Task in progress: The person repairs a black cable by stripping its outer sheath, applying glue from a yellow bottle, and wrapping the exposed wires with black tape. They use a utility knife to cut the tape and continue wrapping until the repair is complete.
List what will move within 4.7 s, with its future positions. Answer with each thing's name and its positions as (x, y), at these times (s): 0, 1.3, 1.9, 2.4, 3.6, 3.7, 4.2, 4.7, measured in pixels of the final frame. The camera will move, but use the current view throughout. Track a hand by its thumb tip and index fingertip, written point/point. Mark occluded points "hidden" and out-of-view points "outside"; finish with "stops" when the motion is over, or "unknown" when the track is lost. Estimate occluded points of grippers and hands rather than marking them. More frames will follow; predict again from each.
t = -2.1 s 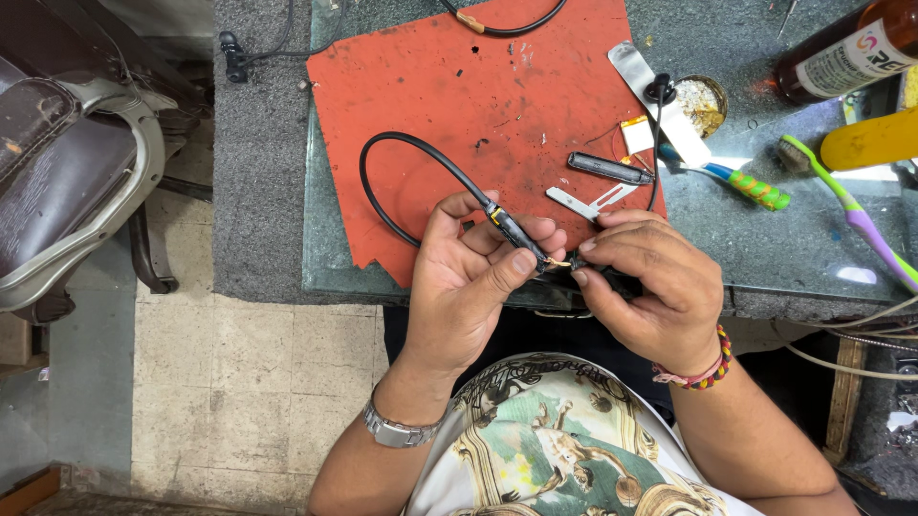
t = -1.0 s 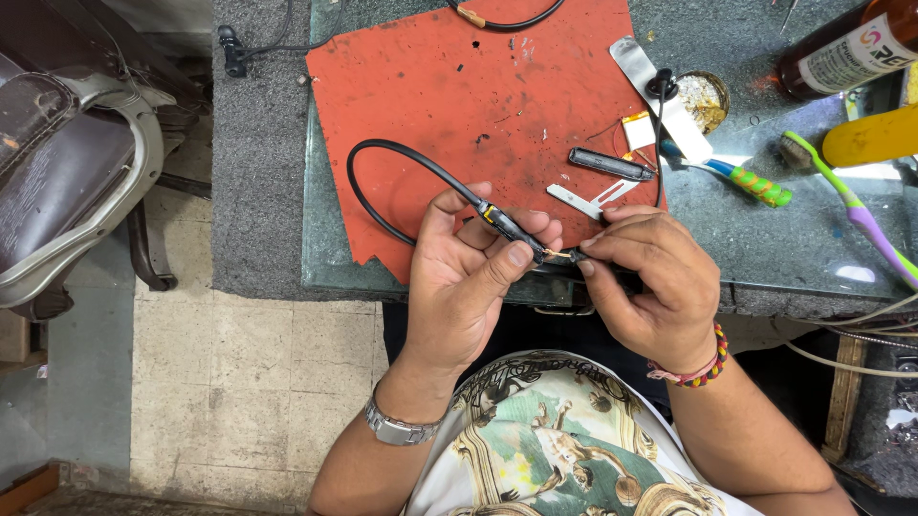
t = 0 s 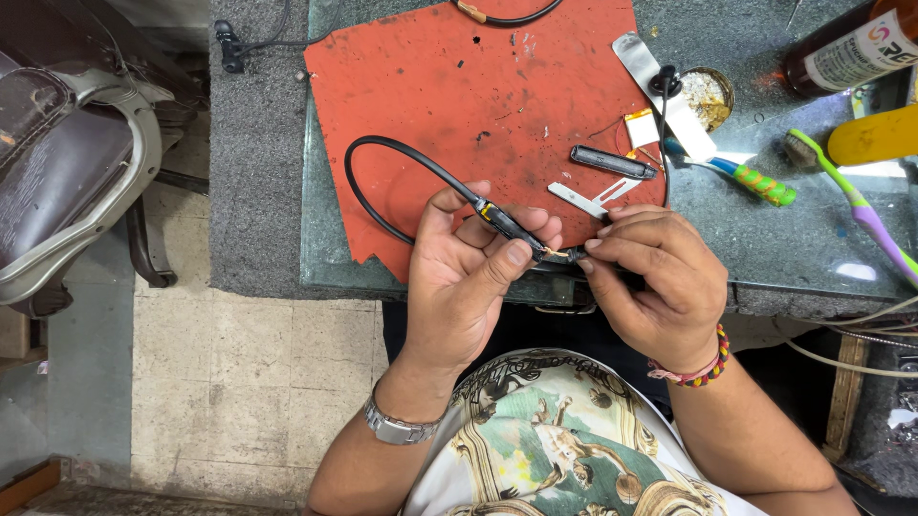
black neckband earphone cable: (491, 214) (499, 218) (499, 218) (501, 219) (505, 234) (504, 233) (514, 237) (514, 262)
left hand: (519, 246)/(488, 191) (525, 254)/(490, 199) (525, 252)/(489, 198) (527, 256)/(492, 200) (532, 264)/(499, 198) (532, 265)/(500, 197) (538, 276)/(503, 203) (539, 286)/(506, 215)
right hand: (583, 255)/(599, 247) (575, 259)/(589, 244) (571, 261)/(592, 242) (561, 270)/(577, 251) (563, 273)/(600, 263) (564, 273)/(600, 262) (577, 279)/(599, 264) (574, 291)/(599, 294)

